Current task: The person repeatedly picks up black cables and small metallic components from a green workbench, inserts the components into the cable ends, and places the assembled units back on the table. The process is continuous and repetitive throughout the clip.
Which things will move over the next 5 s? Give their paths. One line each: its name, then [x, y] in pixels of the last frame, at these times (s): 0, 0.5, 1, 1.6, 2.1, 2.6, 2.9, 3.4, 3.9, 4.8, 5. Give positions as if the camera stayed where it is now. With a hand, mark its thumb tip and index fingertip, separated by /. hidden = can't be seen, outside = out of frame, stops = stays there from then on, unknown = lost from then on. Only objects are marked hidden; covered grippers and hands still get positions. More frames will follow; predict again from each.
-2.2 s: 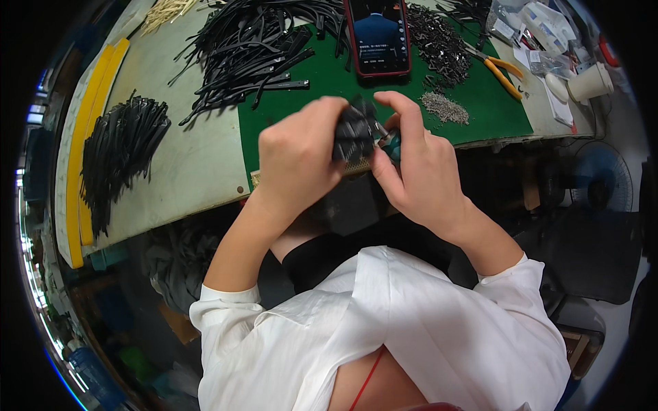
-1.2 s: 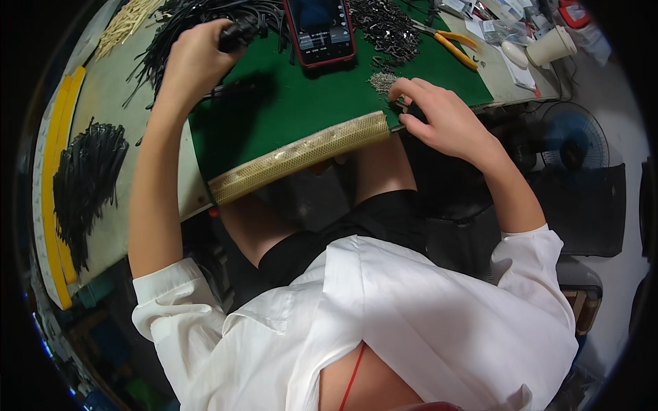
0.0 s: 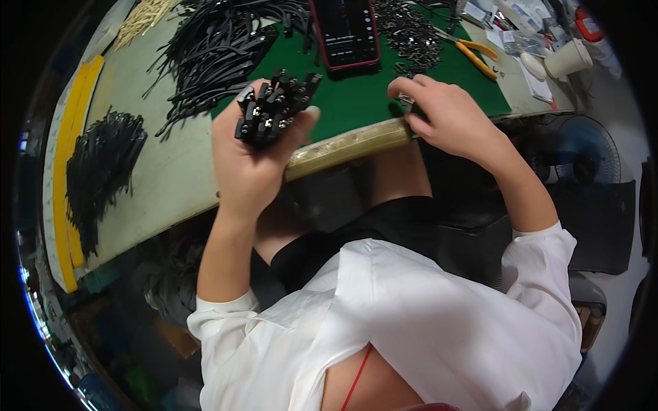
teal-handled screwdriver: [411, 105] [375, 140] [354, 128] [430, 123] [416, 124] [433, 110] [430, 115] [431, 121] [429, 120] [387, 124] [383, 132]
thick bundle of black eyeglass arms: [271, 108] [300, 141] [316, 126] [263, 86] [276, 105] [263, 88] [256, 92] [232, 86] [220, 82] [295, 114] [300, 131]
left hand: [309, 117]/[299, 110] [317, 124]/[307, 98] [298, 130]/[300, 99] [251, 97]/[258, 76] [259, 119]/[266, 96] [280, 97]/[274, 77] [285, 89]/[271, 66] [281, 88]/[264, 55] [268, 91]/[252, 69] [323, 107]/[313, 87] [318, 114]/[314, 91]
right hand: [408, 117]/[390, 95] [356, 130]/[331, 102] [339, 135]/[345, 79] [410, 125]/[415, 91] [429, 134]/[396, 92] [428, 117]/[422, 94] [427, 123]/[421, 101] [428, 126]/[419, 109] [425, 123]/[418, 106] [372, 123]/[350, 92] [366, 128]/[342, 95]

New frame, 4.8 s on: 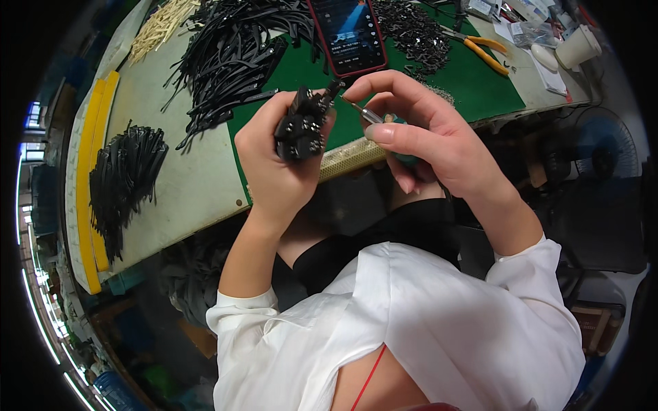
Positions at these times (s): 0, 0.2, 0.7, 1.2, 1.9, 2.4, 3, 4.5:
teal-handled screwdriver: [391, 132] [388, 140] [382, 137] [417, 145] [458, 121] [439, 118] [437, 120] [381, 172]
thick bundle of black eyeglass arms: [304, 125] [310, 142] [323, 154] [199, 102] [267, 93] [262, 99] [276, 114] [333, 181]
left hand: [331, 117]/[319, 98] [326, 124]/[320, 102] [332, 142]/[323, 108] [222, 101]/[206, 92] [252, 102]/[260, 76] [291, 118]/[294, 83] [311, 128]/[305, 96] [349, 157]/[324, 123]
right hand: [374, 132]/[354, 102] [369, 137]/[346, 105] [363, 137]/[360, 94] [397, 153]/[401, 110] [441, 122]/[447, 92] [438, 127]/[429, 109] [434, 127]/[424, 108] [372, 144]/[357, 130]

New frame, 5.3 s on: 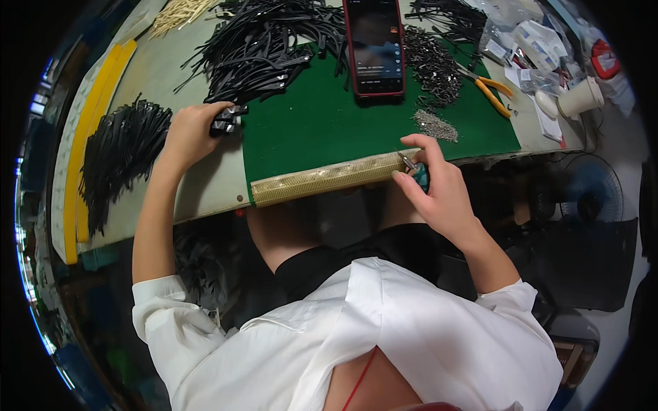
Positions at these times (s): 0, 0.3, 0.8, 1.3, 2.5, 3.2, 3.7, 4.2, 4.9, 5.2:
teal-handled screwdriver: [418, 175] [426, 171] [465, 151] [441, 153] [419, 150] [386, 173] [405, 169] [424, 172] [426, 180] [427, 182]
thick bundle of black eyeglass arms: [226, 121] [229, 112] [250, 119] [302, 99] [308, 125] [342, 166] [252, 118] [139, 127] [154, 129] [154, 129]
large loose pile of black eyeglass arms: [257, 49] [257, 49] [257, 49] [257, 49] [257, 49] [257, 49] [257, 49] [257, 49] [257, 49] [280, 32]
left hand: [218, 131]/[230, 106] [215, 126]/[222, 104] [244, 131]/[249, 110] [329, 114]/[328, 86] [344, 135]/[333, 114] [344, 157]/[346, 122] [263, 116]/[250, 101] [175, 118]/[145, 106] [272, 88]/[247, 36] [272, 79]/[257, 44]
right hand: [398, 177]/[407, 142] [404, 173]/[414, 140] [446, 150]/[454, 125] [439, 160]/[433, 144] [405, 161]/[389, 136] [383, 147]/[372, 131] [385, 177]/[395, 133] [405, 176]/[409, 144] [406, 183]/[409, 155] [407, 185]/[410, 159]

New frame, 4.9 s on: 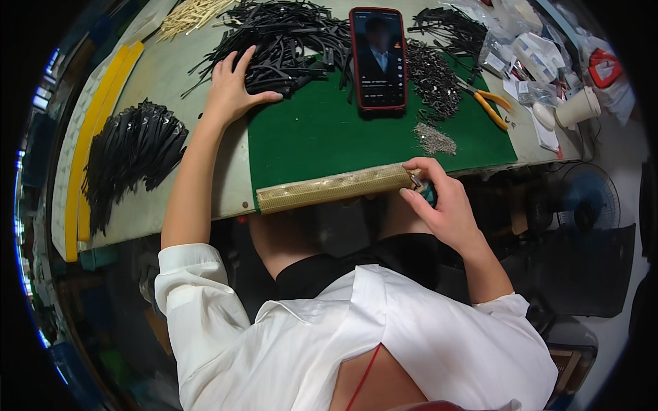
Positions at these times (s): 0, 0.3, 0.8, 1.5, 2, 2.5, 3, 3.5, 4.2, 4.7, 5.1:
teal-handled screwdriver: [425, 190] [425, 192] [421, 191] [427, 187] [423, 184] [423, 179] [425, 177] [451, 164] [434, 156] [427, 153] [400, 172]
large loose pile of black eyeglass arms: [286, 46] [287, 45] [286, 65] [284, 70] [299, 69] [304, 90] stops
small bunch of black eyeglass arms: hidden hidden hidden hidden hidden hidden [227, 79] [261, 119] [341, 150] [348, 148] [359, 144]
left hand: [277, 98]/[253, 46] [277, 89]/[263, 54] [309, 130]/[296, 73] [251, 32]/[229, 27] [284, 37]/[269, 23] [249, 33]/[253, 29] [231, 79]/[222, 79] [264, 128]/[264, 125] [346, 163]/[349, 144] [352, 157]/[354, 143] [361, 151]/[360, 139]
right hand: [405, 193]/[409, 166] [406, 195]/[410, 170] [403, 195]/[405, 171] [408, 190]/[410, 172] [406, 186]/[407, 169] [405, 180]/[401, 168] [405, 179]/[402, 170] [443, 170]/[439, 150] [431, 165]/[425, 148] [430, 161]/[422, 145] [386, 173]/[376, 148]

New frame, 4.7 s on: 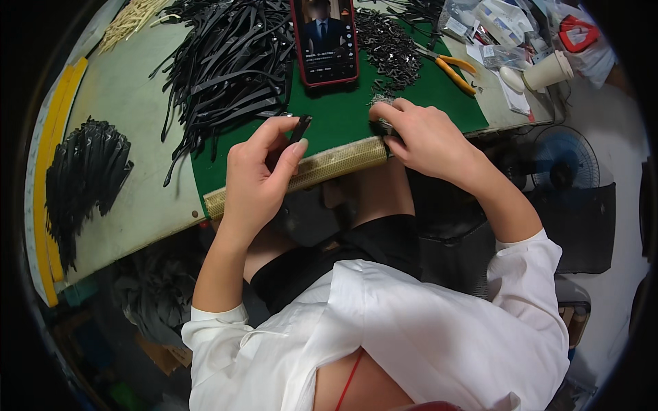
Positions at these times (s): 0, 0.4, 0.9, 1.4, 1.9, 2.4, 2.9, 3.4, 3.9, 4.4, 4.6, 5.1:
teal-handled screwdriver: [389, 127] [358, 154] [358, 164] [356, 150] [415, 135] [401, 131] [390, 126] [355, 147] [341, 148] [376, 152] [393, 150] [398, 131]
small bunch of black eyeglass arms: [296, 134] [308, 127] [313, 129] [249, 95] [206, 75] [214, 100] [281, 126] [303, 146] [310, 149] [264, 120] [247, 109] [208, 87]
left hand: [302, 143]/[302, 127] [310, 135]/[308, 121] [304, 144]/[310, 127] [229, 86]/[245, 67] [193, 81]/[216, 62] [223, 98]/[233, 70] [282, 143]/[291, 111] [293, 153]/[306, 115] [290, 152]/[300, 123] [272, 70]/[259, 67] [253, 77]/[246, 70] [217, 92]/[226, 68]
right hand: [393, 136]/[381, 119] [342, 157]/[328, 129] [344, 137]/[329, 131] [332, 159]/[347, 113] [403, 138]/[406, 114] [399, 139]/[392, 122] [391, 132]/[379, 113] [341, 147]/[323, 119] [324, 152]/[332, 105] [353, 157]/[363, 116] [368, 152]/[374, 117] [396, 144]/[390, 126]

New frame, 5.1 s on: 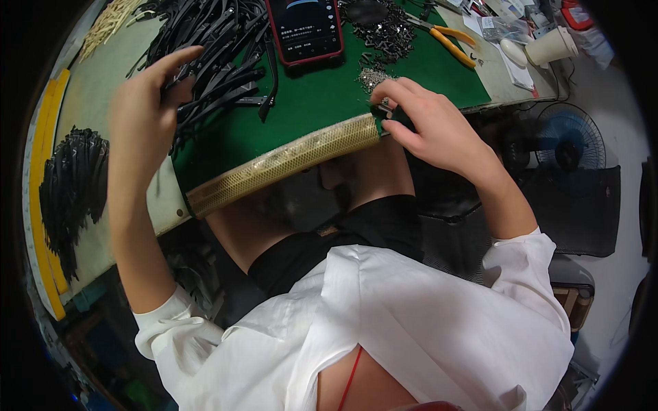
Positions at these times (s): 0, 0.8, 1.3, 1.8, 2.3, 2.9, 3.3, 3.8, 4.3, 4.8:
teal-handled screwdriver: [391, 108] [385, 109] [379, 104] [368, 111] [346, 135] [392, 116] [405, 118] [400, 116] [379, 116] [349, 135]
small bunch of black eyeglass arms: [179, 80] [236, 98] [244, 94] [282, 120] [298, 140] [230, 96] [200, 91] [200, 99] [280, 128] [285, 133]
left hand: [189, 84]/[195, 57] [249, 106]/[251, 80] [255, 107]/[259, 75] [273, 130]/[283, 85] [281, 137]/[292, 93] [203, 109]/[214, 93] [197, 90]/[202, 72] [213, 96]/[216, 65] [273, 129]/[284, 84] [275, 126]/[287, 87]
right hand: [390, 122]/[381, 103] [384, 121]/[377, 103] [380, 116]/[372, 97] [349, 125]/[332, 101] [329, 109]/[317, 97] [374, 120]/[378, 78] [402, 125]/[394, 106] [398, 124]/[387, 105] [364, 128]/[343, 99] [332, 111]/[310, 92]

